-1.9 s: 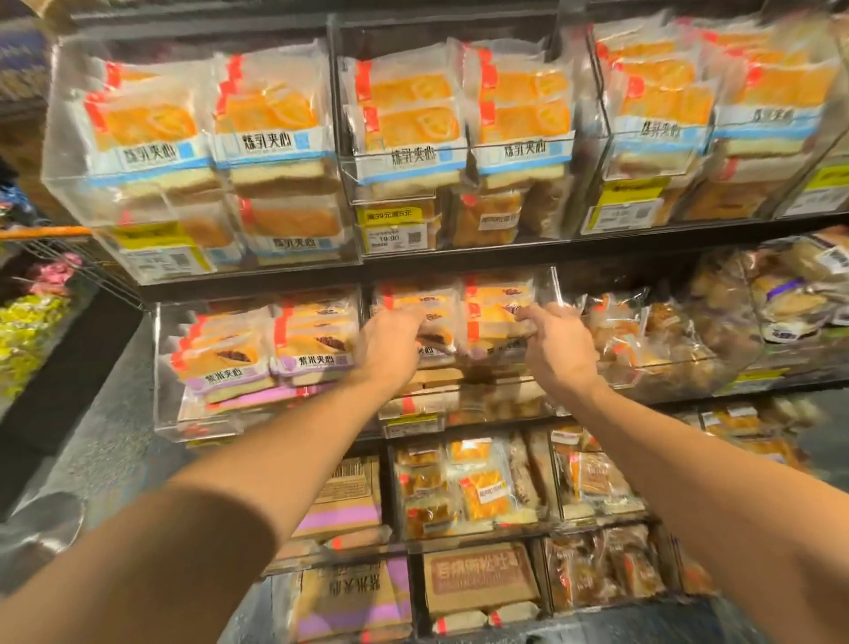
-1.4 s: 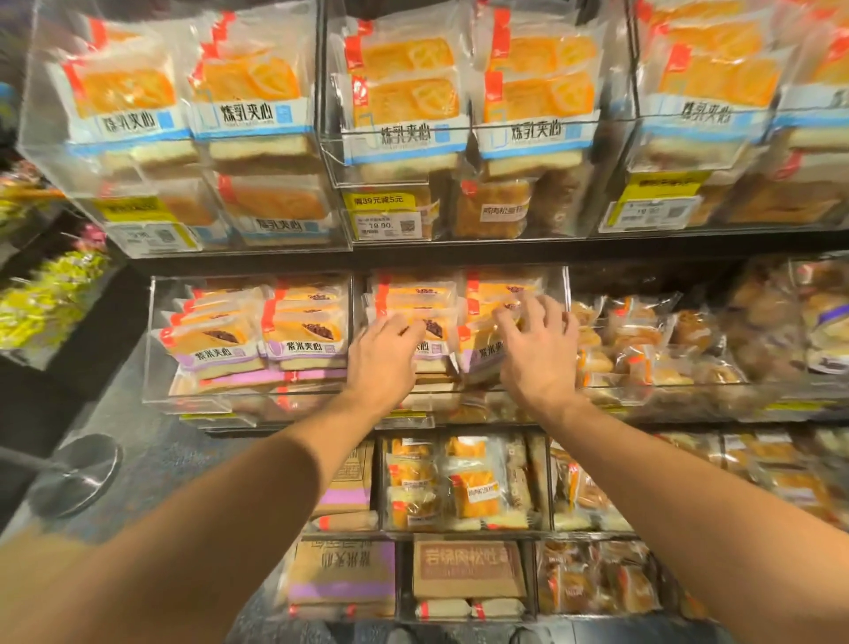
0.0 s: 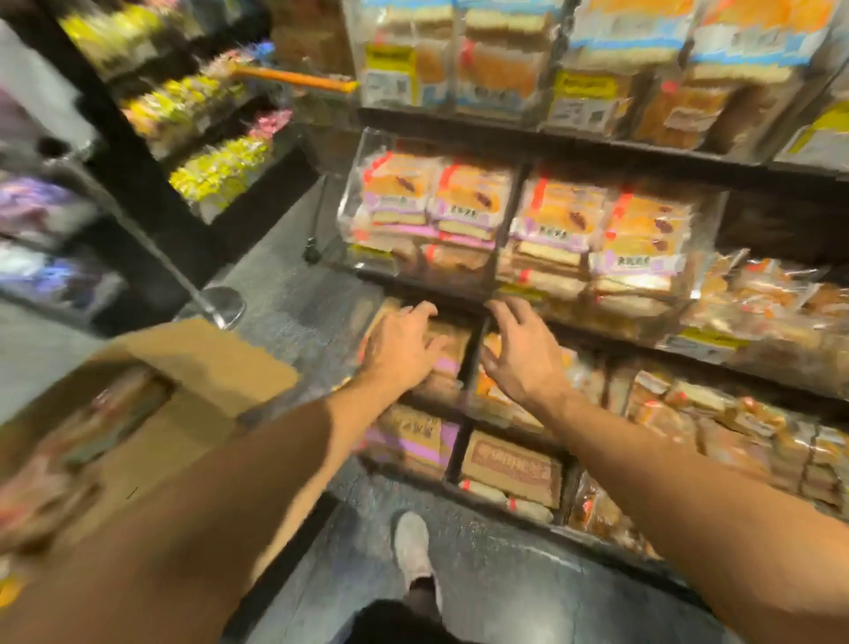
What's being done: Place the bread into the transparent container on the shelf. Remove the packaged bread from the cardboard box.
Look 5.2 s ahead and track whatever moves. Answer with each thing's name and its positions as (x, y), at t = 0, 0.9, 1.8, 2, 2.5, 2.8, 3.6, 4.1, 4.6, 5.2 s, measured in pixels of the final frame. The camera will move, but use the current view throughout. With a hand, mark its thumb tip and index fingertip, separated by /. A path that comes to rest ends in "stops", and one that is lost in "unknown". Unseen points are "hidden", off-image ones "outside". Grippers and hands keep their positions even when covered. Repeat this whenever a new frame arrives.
purple-label bread packet: hidden outside (38, 511) (49, 510) (42, 493) (1, 474) (364, 249) (404, 176) (397, 199) (380, 204)
purple-label bread packet: hidden outside (25, 500) (46, 488) (50, 453) (24, 435) (421, 240) (454, 174) (454, 209) (442, 220)
left hand: (445, 341)/(434, 319) outside (34, 530)/(34, 506) (33, 527)/(44, 507) (31, 512)/(30, 502) outside (348, 254)/(354, 230) (381, 173)/(391, 161) (375, 198)/(399, 188) (305, 312)/(299, 284)
right hand: (483, 354)/(491, 311) outside (81, 494)/(59, 488) (87, 485)/(79, 478) (90, 447)/(84, 440) (72, 430)/(72, 410) (462, 257)/(464, 232) (486, 198)/(485, 184) (479, 225)/(482, 207) (354, 311)/(353, 285)

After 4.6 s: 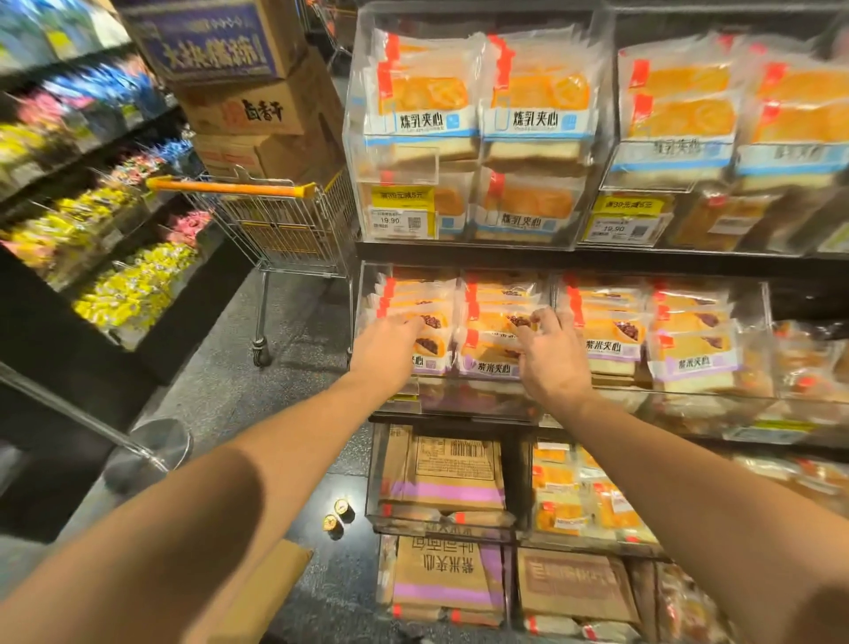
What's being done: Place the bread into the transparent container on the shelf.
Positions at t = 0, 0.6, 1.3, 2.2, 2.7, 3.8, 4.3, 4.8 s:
purple-label bread packet: (419, 340) (413, 323) stops
purple-label bread packet: (495, 344) (499, 325) stops
purple-label bread packet: outside outside outside outside outside outside (343, 610) (429, 351)
purple-label bread packet: outside outside outside outside outside outside (413, 580) (514, 365)
left hand: (396, 345)/(419, 326) (351, 532)/(331, 491) outside outside outside outside (336, 604)/(322, 579) (414, 359)/(411, 347)
right hand: (524, 354)/(518, 330) (418, 513)/(405, 473) outside outside outside outside (457, 578)/(443, 547) (562, 377)/(545, 362)

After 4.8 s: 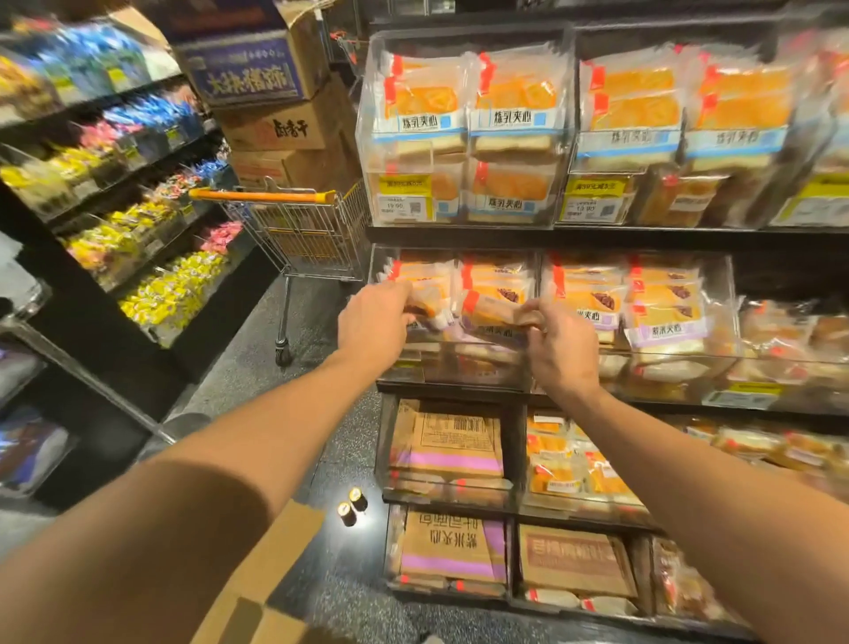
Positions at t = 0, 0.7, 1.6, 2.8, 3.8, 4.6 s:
purple-label bread packet: (588, 307) (588, 307) (588, 307) (608, 314) (607, 324) (617, 324)
purple-label bread packet: (423, 304) (426, 312) (425, 320) (408, 319) stops
left hand: (412, 314)/(410, 303) (409, 306)/(416, 291) (418, 320)/(419, 300) (602, 318)/(606, 298) (602, 329)/(601, 312) (603, 327)/(599, 310)
right hand: (537, 329)/(522, 316) (485, 324)/(497, 313) (492, 323)/(490, 295) (690, 329)/(674, 313) (644, 332)/(653, 292) (653, 337)/(656, 311)

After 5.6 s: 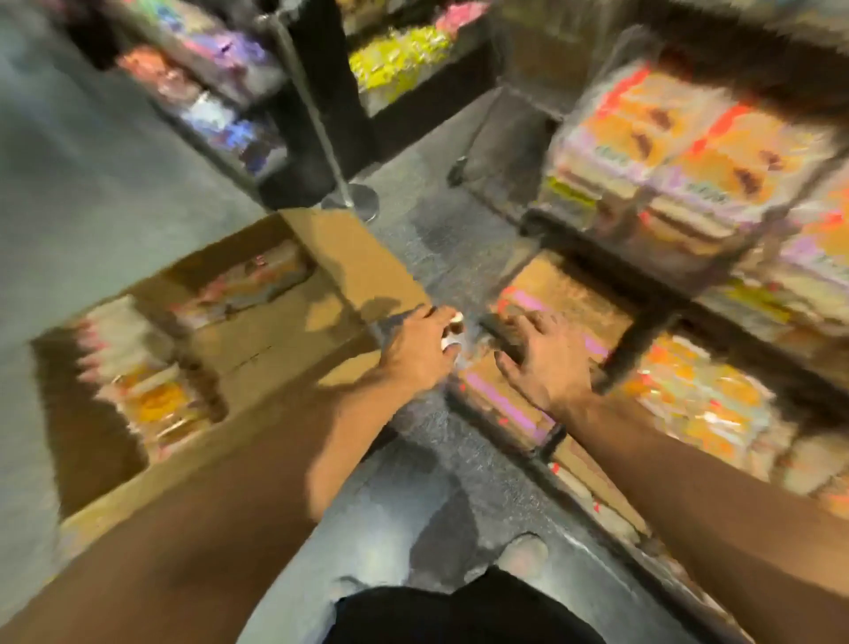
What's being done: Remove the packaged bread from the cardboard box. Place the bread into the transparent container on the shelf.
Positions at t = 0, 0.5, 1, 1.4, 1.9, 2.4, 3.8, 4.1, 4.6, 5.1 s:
orange toast packet: hidden (156, 426) (156, 426) (172, 426) (163, 428) (121, 403) (529, 301) (562, 274) (572, 261) (575, 263)
orange toast packet: hidden hidden (154, 447) (185, 455) (170, 456) (146, 421) (589, 346) (604, 307) (615, 289) (616, 291)
left hand: (456, 348)/(451, 320) (145, 444)/(141, 419) (130, 438)/(133, 423) (162, 439)/(163, 425) (146, 435)/(149, 431) (104, 419)/(107, 405) (505, 290)/(514, 285) (542, 261)/(551, 256) (559, 260)/(555, 252) (559, 257)/(560, 254)
right hand: (498, 355)/(512, 330) (191, 436)/(205, 405) (165, 437)/(170, 415) (194, 448)/(193, 430) (185, 445)/(175, 442) (165, 416)/(160, 407) (615, 377)/(620, 356) (621, 331)/(628, 317) (609, 296)/(635, 302) (638, 299)/(656, 306)

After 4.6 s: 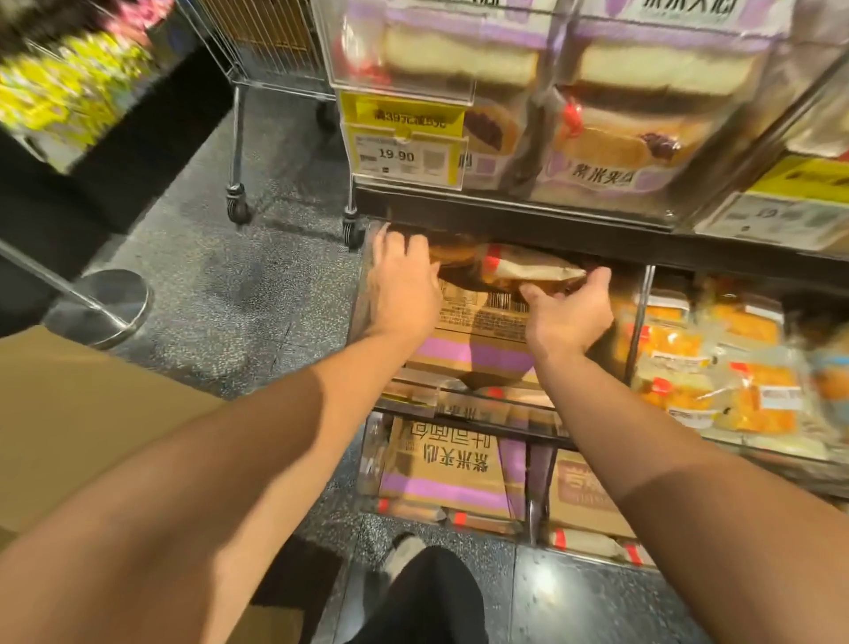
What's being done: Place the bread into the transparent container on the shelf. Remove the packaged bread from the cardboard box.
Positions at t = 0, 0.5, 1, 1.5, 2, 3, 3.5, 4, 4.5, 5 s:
orange toast packet: (448, 254) (454, 256) (451, 255) (431, 254) stops
orange toast packet: (531, 268) (527, 270) (519, 285) (516, 280) (533, 266) stops
left hand: (429, 262)/(416, 252) (426, 256)/(424, 251) (439, 275)/(429, 256) (464, 314)/(452, 273) (494, 295)/(482, 265) (492, 372)/(476, 312) outside unknown
right hand: (526, 282)/(567, 275) (563, 268)/(589, 267) (512, 299)/(571, 274) (499, 307)/(553, 279) (525, 282)/(576, 263) (550, 376)/(575, 303) unknown

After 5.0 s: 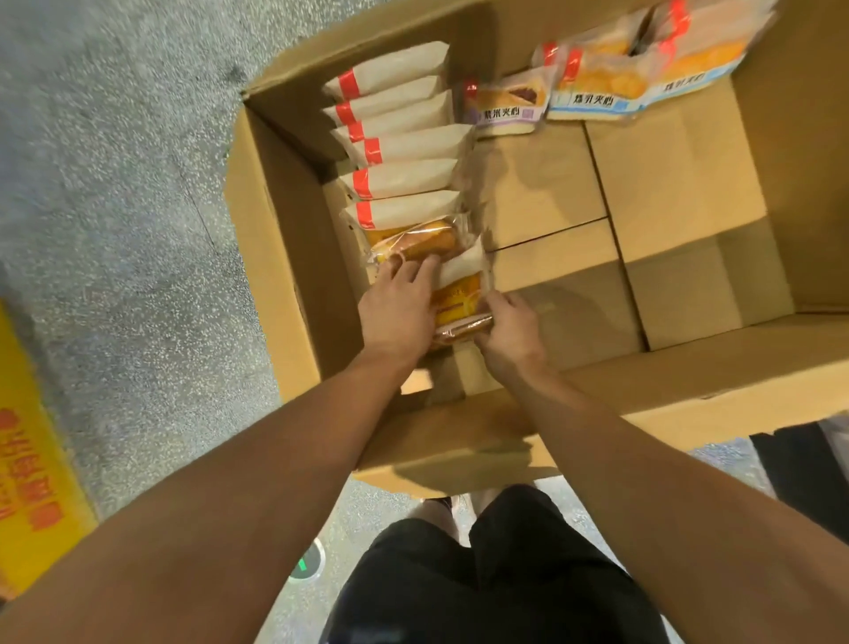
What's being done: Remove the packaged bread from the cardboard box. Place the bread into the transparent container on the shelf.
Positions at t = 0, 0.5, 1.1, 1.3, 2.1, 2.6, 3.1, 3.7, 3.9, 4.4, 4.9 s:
orange toast packet: (454, 287) (450, 343) (455, 365) (455, 358) outside hidden outside outside outside outside outside
orange toast packet: (463, 327) (486, 362) (513, 367) (528, 354) hidden hidden outside outside outside outside outside
left hand: (435, 297)/(432, 253) (439, 323)/(435, 293) (445, 369)/(440, 336) (437, 363)/(433, 339) outside outside outside outside outside outside outside
right hand: (482, 330)/(478, 303) (506, 365)/(507, 352) (536, 363)/(545, 355) (551, 355)/(565, 336) unknown

